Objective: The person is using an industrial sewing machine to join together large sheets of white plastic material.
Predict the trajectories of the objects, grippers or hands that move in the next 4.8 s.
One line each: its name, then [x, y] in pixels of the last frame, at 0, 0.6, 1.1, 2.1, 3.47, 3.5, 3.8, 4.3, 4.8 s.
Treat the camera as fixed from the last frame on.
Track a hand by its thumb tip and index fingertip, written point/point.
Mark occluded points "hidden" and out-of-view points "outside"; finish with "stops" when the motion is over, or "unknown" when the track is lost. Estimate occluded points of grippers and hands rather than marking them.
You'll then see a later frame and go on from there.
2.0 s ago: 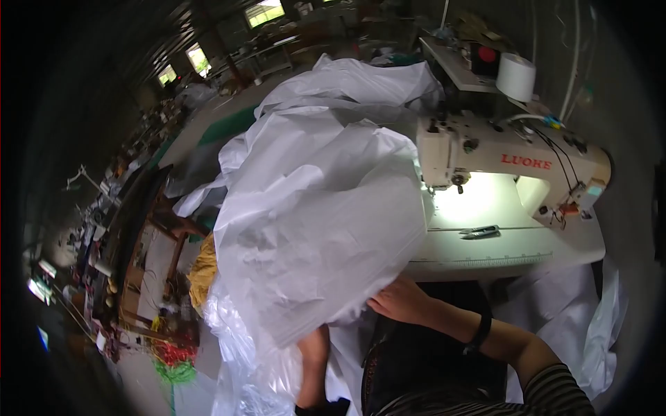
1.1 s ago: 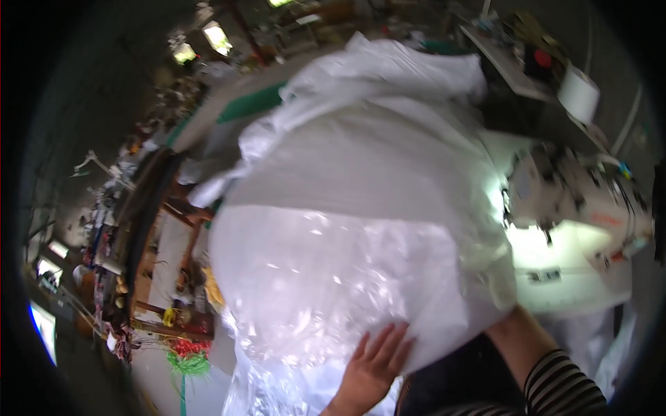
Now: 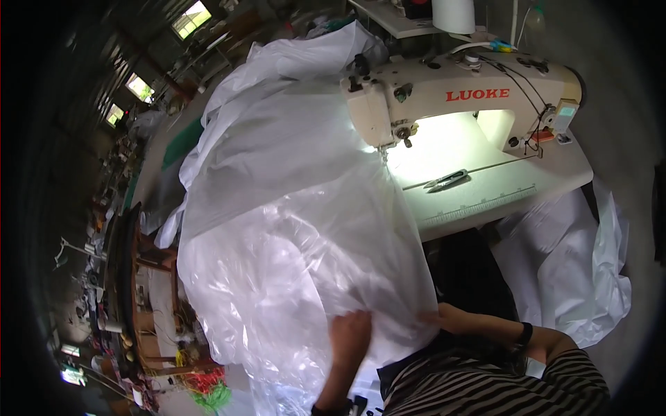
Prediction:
large white plastic bag with clear liner: [302, 224] [293, 226] [288, 244] [290, 236] [312, 241] [313, 240] [310, 232] [289, 221] [286, 219]
left hand: [371, 325]/[370, 314] [242, 329]/[232, 312] [366, 362]/[380, 369] [268, 341]/[249, 332] [380, 358]/[371, 348] [390, 355]/[379, 344] [423, 341]/[426, 336] [214, 273]/[204, 260] [140, 231]/[146, 205]
right hand: [419, 319]/[414, 318] [425, 302]/[419, 299] [407, 319]/[402, 311] [431, 314]/[428, 315] [438, 329]/[431, 323] [435, 331]/[427, 322] [431, 312]/[429, 288] [431, 289]/[426, 278] [427, 289]/[425, 283]

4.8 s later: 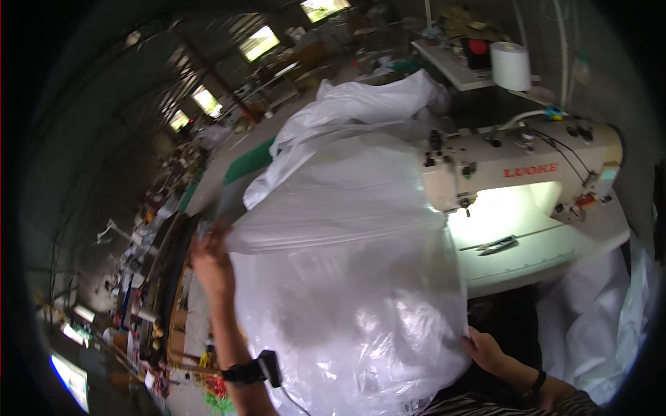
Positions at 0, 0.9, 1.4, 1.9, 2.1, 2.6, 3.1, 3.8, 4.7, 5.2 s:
large white plastic bag with clear liner: [354, 265] [353, 277] [346, 293] [347, 289] [348, 286] [342, 281] [344, 281] [340, 277] [340, 276] [357, 283]
left hand: [214, 250]/[224, 229] [454, 414]/[459, 403] [410, 311]/[408, 297] [450, 275]/[452, 252] [452, 275]/[453, 252] [447, 246]/[454, 233] [444, 249]/[448, 236] [436, 241]/[440, 229] [431, 234]/[433, 221] [417, 319]/[422, 312]
right hand: [464, 340]/[463, 334] [466, 343]/[459, 341] [468, 354]/[465, 338] [470, 309]/[465, 306] [471, 304]/[473, 293] [464, 282]/[463, 268] [462, 269]/[457, 251] [453, 262]/[448, 242] [451, 256]/[448, 238] [470, 333]/[474, 330]

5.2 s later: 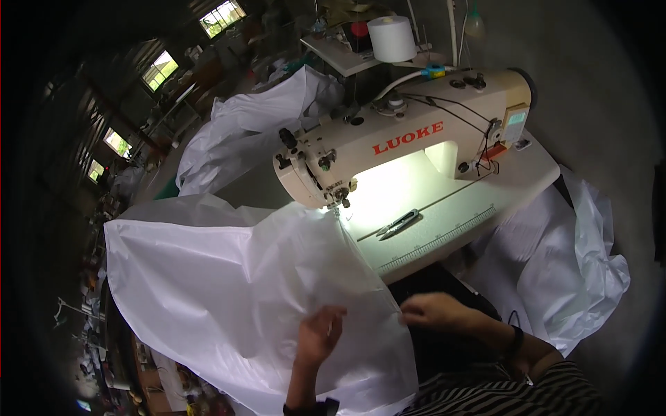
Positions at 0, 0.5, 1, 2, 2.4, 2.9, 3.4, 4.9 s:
large white plastic bag with clear liner: [265, 302] [262, 305] [257, 307] [261, 320] [261, 323] [262, 321] [269, 330] [244, 292]
left hand: [340, 320]/[342, 312] [355, 378]/[345, 354] [309, 397]/[305, 383] [366, 411]/[364, 407] [348, 408]/[347, 406] [350, 413]/[350, 409] [389, 408]/[392, 404] [380, 340]/[378, 337]
right hand: [399, 321]/[405, 315] outside [358, 353]/[355, 345] outside outside [391, 394]/[386, 387] outside [368, 283]/[363, 262]

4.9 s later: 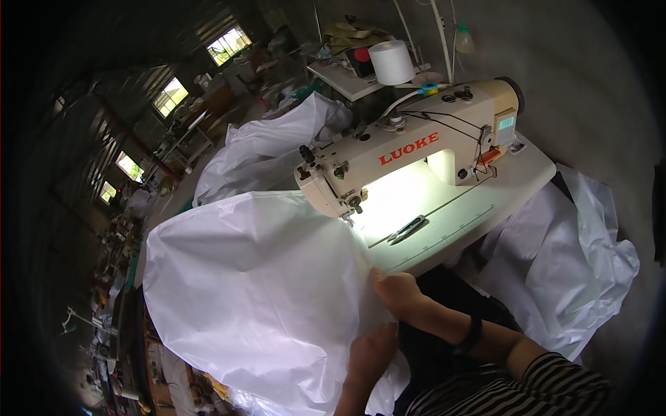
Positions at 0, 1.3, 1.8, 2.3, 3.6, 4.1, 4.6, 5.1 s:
large white plastic bag with clear liner: [265, 296] [287, 287] [286, 296] [283, 301] [280, 324] [280, 320] [278, 305] [270, 299]
left hand: [395, 338]/[393, 335] [263, 283]/[250, 269] [308, 395]/[307, 389] [342, 381]/[335, 378] [386, 413]/[379, 415] [413, 415]/[411, 407] [433, 403]/[430, 404] [415, 354]/[413, 348]
right hand: [382, 287]/[376, 268] [441, 340]/[439, 334] [426, 349]/[432, 344] [427, 382]/[429, 378] outside/[424, 415] outside [382, 282]/[384, 266] [369, 256]/[363, 240]

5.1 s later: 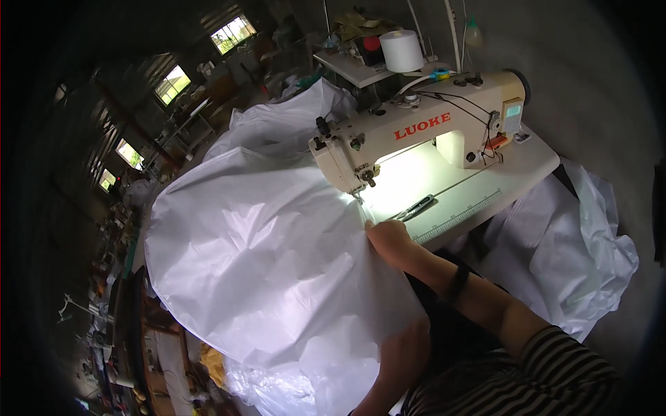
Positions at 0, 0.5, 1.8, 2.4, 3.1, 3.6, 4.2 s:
large white plastic bag with clear liner: [276, 276] [287, 275] [272, 264] [276, 264] [275, 261] [282, 266] [289, 272]
left hand: [424, 333]/[423, 327] [378, 359]/[368, 358] [309, 269]/[301, 253] [365, 244]/[370, 228] [371, 265]/[379, 250] [353, 333]/[341, 318] [429, 345]/[430, 338]
right hand: [377, 235]/[371, 220] [431, 313]/[418, 287] [384, 242]/[375, 225] [379, 184]/[381, 189] [392, 232]/[398, 238] [398, 343]/[398, 340] [422, 312]/[414, 283]

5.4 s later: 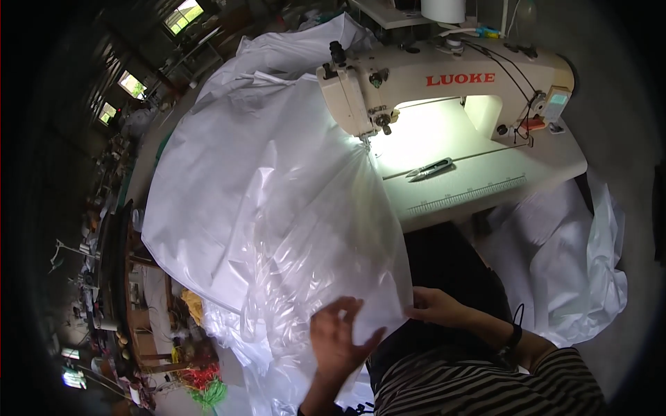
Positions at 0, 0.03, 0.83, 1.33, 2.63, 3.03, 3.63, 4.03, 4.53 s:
large white plastic bag with clear liner: [281, 213] [282, 216] [292, 234] [271, 223] [286, 219] [282, 230] [279, 245] [284, 249] [281, 237]
left hand: [358, 304]/[345, 284] [371, 321]/[362, 303] [268, 382]/[282, 385] [258, 339]/[255, 330] [213, 328]/[212, 323] [302, 369]/[299, 358] [178, 390]/[179, 385] [274, 378]/[271, 384] [231, 368]/[242, 369]
right hand: [407, 306]/[404, 293] [407, 314]/[403, 306] [432, 308]/[432, 277] [407, 277]/[398, 247] [452, 267]/[456, 259] [435, 286]/[438, 254] [482, 236]/[466, 235] [469, 253]/[457, 253] [457, 280]/[445, 290]

